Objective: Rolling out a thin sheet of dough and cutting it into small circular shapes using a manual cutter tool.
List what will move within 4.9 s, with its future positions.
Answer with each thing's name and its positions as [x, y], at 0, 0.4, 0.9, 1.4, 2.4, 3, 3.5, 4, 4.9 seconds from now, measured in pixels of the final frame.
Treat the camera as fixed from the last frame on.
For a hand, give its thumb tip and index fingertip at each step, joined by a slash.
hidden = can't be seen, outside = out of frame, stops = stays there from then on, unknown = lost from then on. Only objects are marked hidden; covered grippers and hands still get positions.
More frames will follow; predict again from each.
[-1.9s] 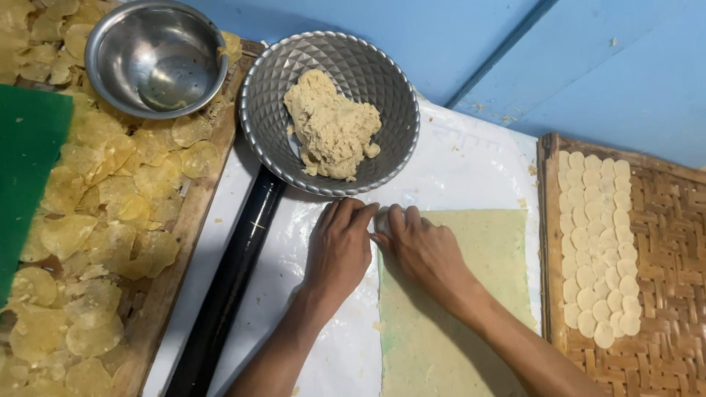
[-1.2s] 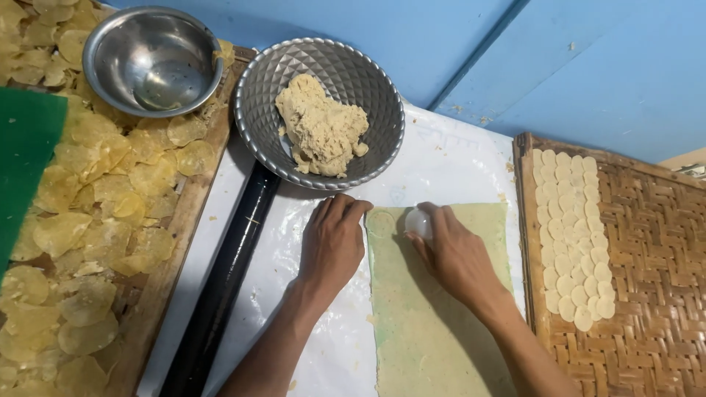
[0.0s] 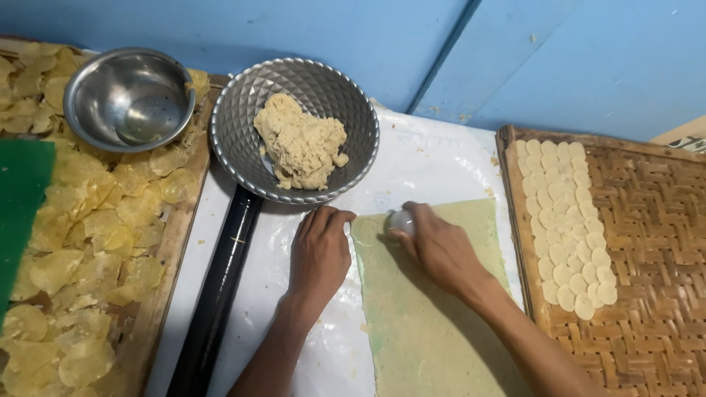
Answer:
small translucent round cutter: [402, 223] [420, 228] [409, 222] [422, 222] [434, 217] [472, 223] [457, 215] [457, 218] [482, 213]
right hand: [402, 233]/[408, 209] [415, 239]/[423, 214] [406, 228]/[417, 217] [419, 230]/[424, 212] [430, 225]/[438, 210] [466, 233]/[475, 210] [450, 220]/[462, 211] [450, 226]/[454, 209] [473, 219]/[487, 213]

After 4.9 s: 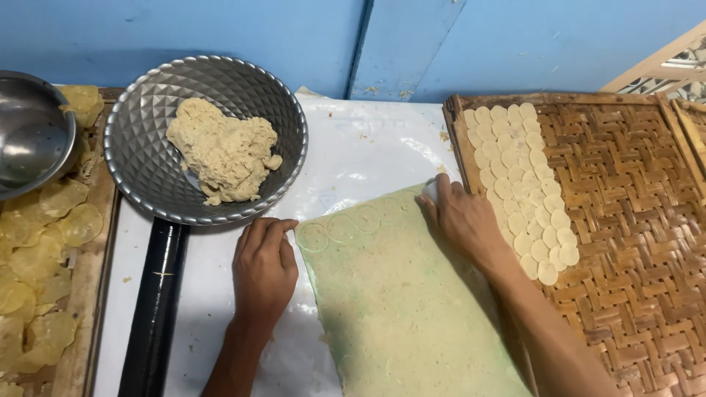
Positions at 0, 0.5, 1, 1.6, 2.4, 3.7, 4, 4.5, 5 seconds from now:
small translucent round cutter: [432, 191] [434, 191] [329, 270] [313, 268] [350, 263] [373, 249] [366, 245] [364, 245] [396, 238]
right hand: [423, 199]/[439, 190] [426, 202]/[433, 188] [321, 286]/[325, 253] [313, 278]/[323, 249] [338, 277]/[353, 246] [369, 261]/[375, 236] [358, 254]/[374, 234] [356, 255]/[369, 232] [389, 246]/[398, 224]

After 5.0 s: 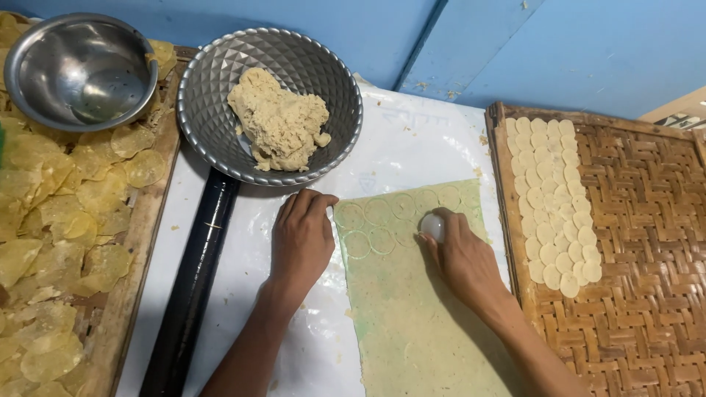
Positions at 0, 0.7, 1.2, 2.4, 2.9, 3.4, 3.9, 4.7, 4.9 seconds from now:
small translucent round cutter: [432, 227] [426, 225] [463, 229] [459, 224] [474, 225] [472, 225] [516, 210] [478, 208] [473, 208]
green board with thin dough sheet: [422, 292] [422, 292] [422, 292] [422, 292] [422, 292] [422, 292] [422, 292] [411, 315] [414, 312]
left hand: [320, 212]/[335, 202] [321, 213]/[337, 202] [321, 213]/[336, 201] [321, 214]/[338, 205] [322, 215]/[340, 206] [322, 217]/[340, 210] [317, 215]/[327, 212] [293, 240]/[293, 267] [305, 251]/[303, 272]
right hand: [426, 233]/[435, 215] [422, 231]/[428, 218] [456, 234]/[467, 218] [455, 230]/[459, 217] [470, 230]/[476, 215] [468, 231]/[475, 221] [504, 208]/[518, 208] [473, 202]/[475, 209] [470, 205]/[471, 212]

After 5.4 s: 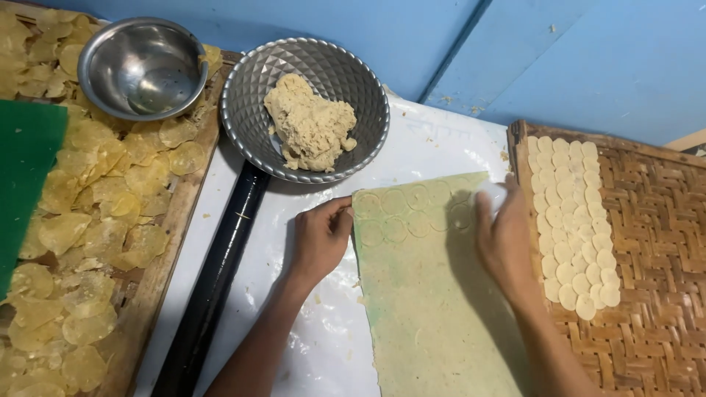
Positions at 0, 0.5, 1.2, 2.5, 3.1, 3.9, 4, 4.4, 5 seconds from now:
small translucent round cutter: [492, 196] [378, 264] [364, 259] [404, 255] [397, 254] [405, 250] [428, 245] [422, 248] [418, 246]
left hand: [344, 213]/[354, 204] [346, 217]/[351, 204] [341, 210]/[348, 200] [343, 223]/[343, 222] stops
right hand: [482, 190]/[498, 185] [367, 276]/[381, 247] [359, 266]/[372, 246] [393, 268]/[405, 238] [389, 263]/[401, 240] [393, 257]/[405, 238] [421, 255]/[434, 233] [417, 255]/[427, 234] [411, 253]/[422, 236]

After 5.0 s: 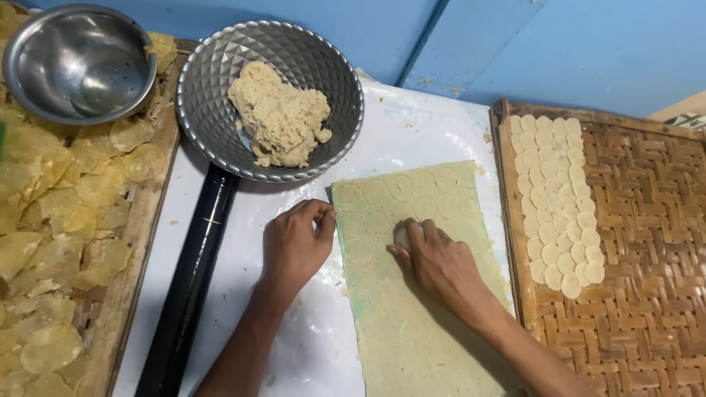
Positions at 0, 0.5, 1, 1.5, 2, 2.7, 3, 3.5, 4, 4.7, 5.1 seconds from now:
small translucent round cutter: [404, 236] [450, 235] [425, 222] [421, 223] [463, 226] [444, 221] [444, 224] [477, 230] [471, 227] [380, 270] [351, 266]
green board with thin dough sheet: [421, 272] [422, 270] [411, 260] [410, 259] [415, 264] [413, 257] [411, 261] stops
left hand: [325, 219]/[329, 218] [336, 223]/[335, 197] stops
right hand: [397, 244]/[408, 225] [441, 241]/[453, 223] [419, 228]/[428, 212] [415, 226]/[428, 217] [459, 236]/[469, 217] [438, 226]/[450, 215] [440, 227]/[449, 217] [471, 237]/[481, 217] [465, 229]/[475, 222] [371, 283]/[381, 250] [341, 275]/[356, 245]

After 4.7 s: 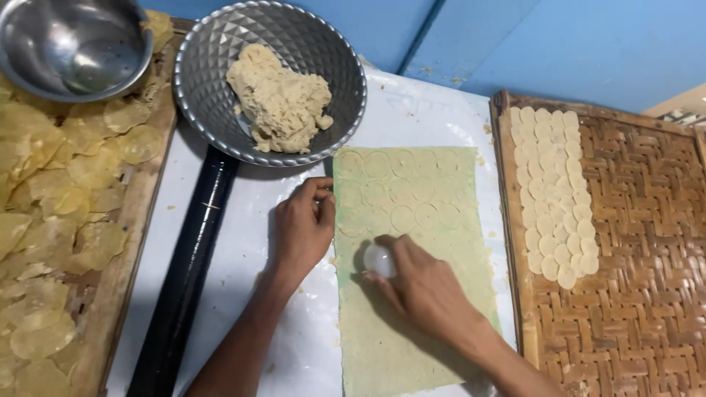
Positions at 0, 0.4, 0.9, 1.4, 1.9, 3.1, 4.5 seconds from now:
small translucent round cutter: [378, 260] [349, 255] [342, 252] [388, 256] [375, 248] [405, 250] [434, 246]
right hand: [370, 273]/[380, 240] [339, 265]/[355, 235] [334, 261]/[353, 243] [375, 267]/[389, 243] [360, 254]/[379, 243] [395, 262]/[407, 234] [429, 253]/[436, 231]

